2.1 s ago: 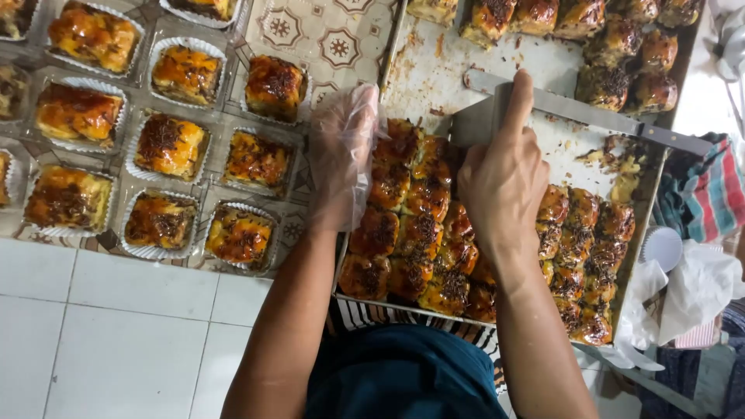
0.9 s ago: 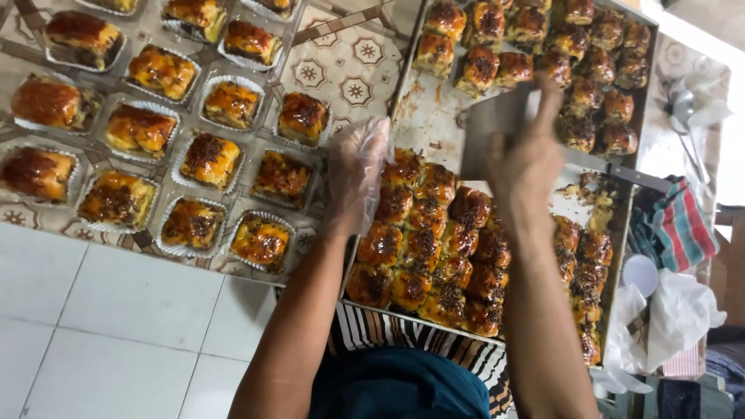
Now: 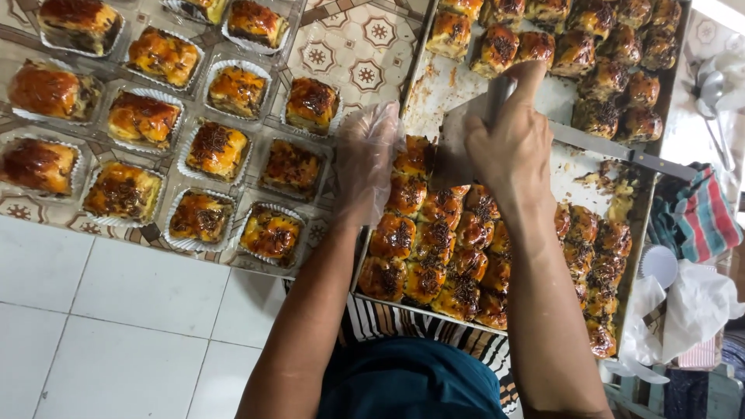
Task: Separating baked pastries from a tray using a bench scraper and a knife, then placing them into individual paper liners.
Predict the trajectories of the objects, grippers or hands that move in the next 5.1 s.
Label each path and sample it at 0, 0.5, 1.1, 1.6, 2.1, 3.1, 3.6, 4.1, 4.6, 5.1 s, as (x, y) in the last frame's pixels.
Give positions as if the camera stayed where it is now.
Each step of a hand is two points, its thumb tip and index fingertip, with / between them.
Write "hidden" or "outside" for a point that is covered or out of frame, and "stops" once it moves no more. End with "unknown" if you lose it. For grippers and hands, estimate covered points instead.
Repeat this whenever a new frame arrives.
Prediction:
metal bench scraper: (469, 130) (468, 129) (474, 123) (466, 117) (455, 114) (447, 107) (469, 79) (429, 110) (431, 112) (424, 114)
left hand: (386, 117)/(384, 107) (384, 114)/(392, 113) (385, 124)/(383, 107) (386, 124)/(383, 107) (386, 118)/(390, 114) (389, 114)/(396, 135) (365, 116)/(377, 118) (359, 118)/(370, 113) (382, 143)/(381, 122) (369, 129)/(365, 112)
right hand: (488, 122)/(509, 80) (483, 123)/(504, 85) (499, 113)/(521, 74) (480, 120)/(500, 69) (467, 114)/(485, 69) (462, 118)/(474, 74) (498, 59)/outside (451, 85)/(467, 50) (462, 96)/(476, 57) (454, 95)/(462, 55)

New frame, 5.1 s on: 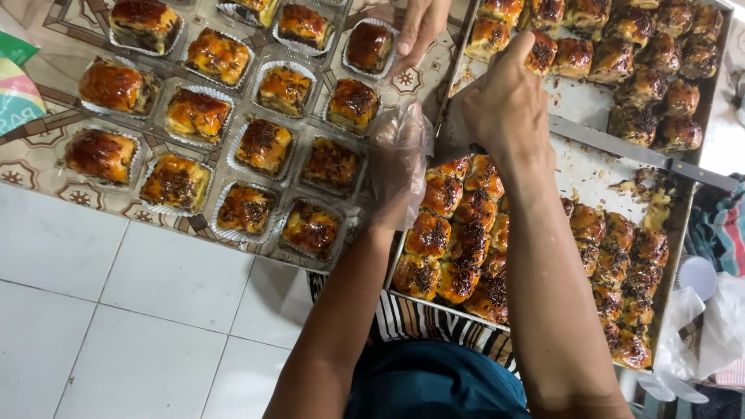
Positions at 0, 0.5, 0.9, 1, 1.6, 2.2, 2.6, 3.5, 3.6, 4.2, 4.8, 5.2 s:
metal bench scraper: (463, 114) (447, 101) (447, 92) (447, 93) (670, 133) (724, 254) outside outside (725, 256) (712, 253) (702, 260) (710, 255)
left hand: (409, 126)/(405, 111) (407, 119)/(416, 124) (409, 123)/(413, 129) (412, 123)/(411, 121) (419, 116)/(426, 126) (445, 110)/(432, 137) (440, 98)/(451, 112) (427, 120)/(425, 146) (429, 120)/(427, 146) (429, 120)/(426, 150) (434, 121)/(428, 149) (425, 119)/(418, 145)
right hand: (495, 95)/(505, 57) (457, 90)/(479, 61) (468, 74)/(493, 44) (474, 70)/(502, 36) (700, 136)/(734, 108) outside outside (737, 266)/outside (732, 261)/(733, 247) (743, 268)/(739, 249) (732, 266)/(727, 255) (742, 268)/(728, 252)

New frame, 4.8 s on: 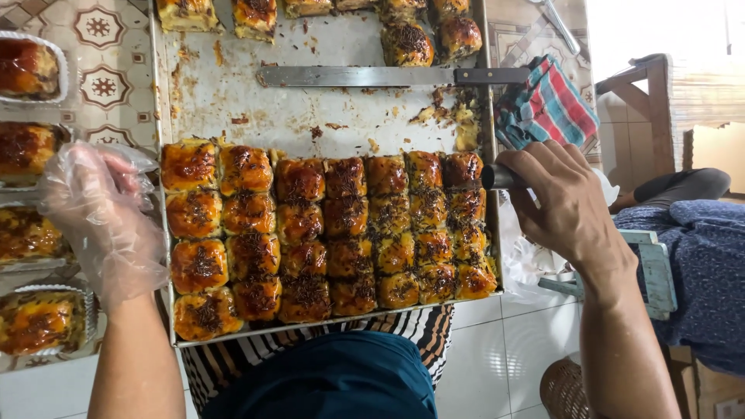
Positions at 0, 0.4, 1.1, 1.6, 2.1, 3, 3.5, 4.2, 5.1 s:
metal bench scraper: (487, 179) (486, 174) (489, 176) (480, 177) (470, 179) (479, 177) (476, 178) (467, 181) (451, 182)
left hand: (81, 150)/(119, 180) (79, 148)/(114, 176) (74, 152)/(115, 177) (70, 156)/(114, 178) (72, 153)/(116, 177) (75, 158)/(113, 178) (75, 165)/(114, 180) (75, 161)/(115, 179) (73, 155)/(118, 180)
right hand: (514, 176)/(502, 167) (516, 177)/(498, 166) (505, 175)/(497, 167) (503, 177)/(489, 164) (498, 179)/(479, 165) (501, 176)/(488, 165) (495, 179)/(485, 163) (489, 177)/(478, 171) (477, 167)/(462, 171)

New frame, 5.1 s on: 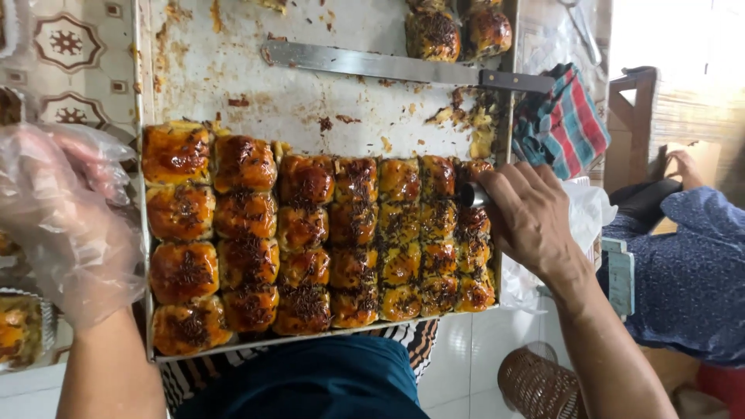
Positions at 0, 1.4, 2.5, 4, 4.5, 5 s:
metal bench scraper: (466, 196) (478, 200) (450, 210) (462, 184) (474, 149) (457, 205)
glazed pastry with chocolate sprinkles: (474, 175) (474, 175) (472, 174) (472, 153) (467, 129) (468, 143)
glazed pastry with chocolate sprinkles: (438, 177) (438, 177) (435, 175) (429, 153) (427, 136) (425, 138)
left hand: (27, 139)/(85, 169) (57, 138)/(87, 166) (69, 137)/(100, 168) (59, 131)/(97, 166) (58, 128)/(96, 166) (69, 121)/(97, 152)
right hand: (495, 183)/(480, 185) (501, 207)/(493, 193) (464, 202)/(465, 195) (479, 177)/(477, 174) (482, 150)/(487, 143) (463, 212)/(463, 198)

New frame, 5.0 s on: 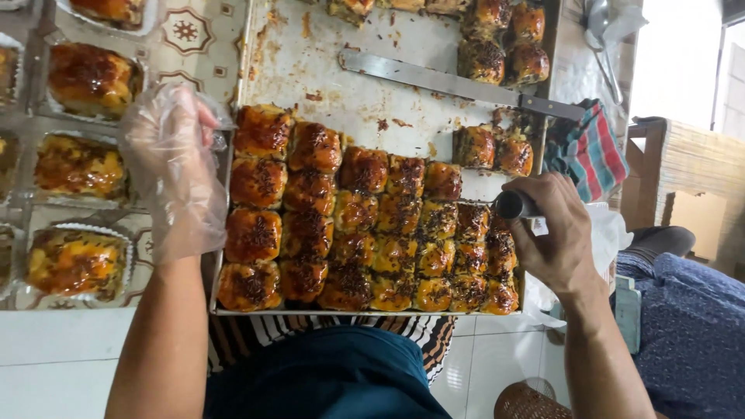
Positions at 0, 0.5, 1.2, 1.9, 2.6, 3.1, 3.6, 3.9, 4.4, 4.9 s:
metal bench scraper: (503, 205) (481, 198) (488, 203) (475, 204) (457, 200) (453, 203) (454, 204) (451, 198) (456, 193) (460, 190)
glazed pastry with chocolate sprinkles: (442, 182) (442, 182) (442, 182) (442, 182) (442, 182) (442, 182) (442, 182) (444, 169) (444, 158) (443, 148)
left hand: (188, 94)/(207, 123) (191, 100)/(208, 119) (191, 94)/(206, 115) (193, 100)/(211, 126) (195, 99)/(210, 120) (198, 105)/(210, 129) (200, 101)/(219, 129) (200, 102)/(214, 124) (192, 99)/(207, 128) (200, 102)/(211, 128)
right hand: (508, 211)/(509, 199) (491, 208)/(492, 193) (500, 212)/(502, 195) (492, 202)/(489, 198) (475, 190)/(470, 195) (464, 201)/(467, 199) (465, 202)/(469, 198) (464, 200)/(469, 194) (461, 189)/(470, 186) (488, 184)/(472, 185)

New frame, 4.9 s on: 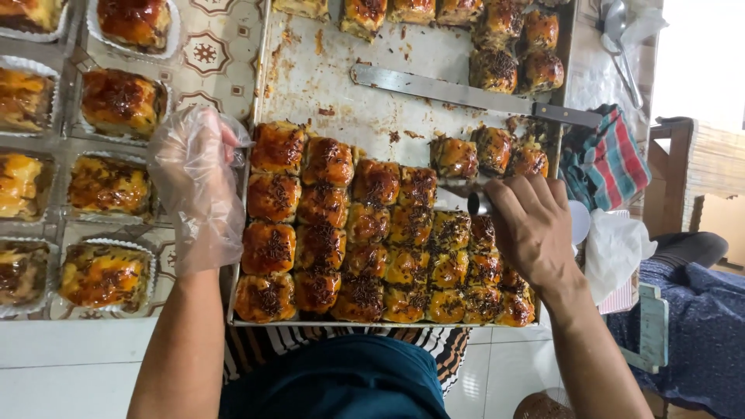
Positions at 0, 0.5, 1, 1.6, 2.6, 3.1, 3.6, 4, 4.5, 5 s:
metal bench scraper: (473, 201) (478, 174) (470, 214) (460, 213) (438, 209) (424, 210) (425, 203) (427, 216) (425, 218) (426, 211)
left hand: (218, 121)/(229, 146) (219, 122)/(229, 144) (216, 115)/(230, 138) (233, 123)/(240, 133) (238, 115)/(242, 131) (236, 117)/(241, 138) (238, 123)/(245, 147) (240, 120)/(248, 147) (248, 128)/(259, 150) (239, 131)/(249, 150)
right hand: (502, 195)/(485, 196) (504, 172)/(488, 169) (478, 224)/(486, 206) (473, 216)/(467, 207) (468, 208)/(445, 203) (461, 205)/(434, 201) (463, 199)/(435, 198) (473, 213)/(433, 207) (470, 224)/(430, 196) (467, 214)/(434, 200)

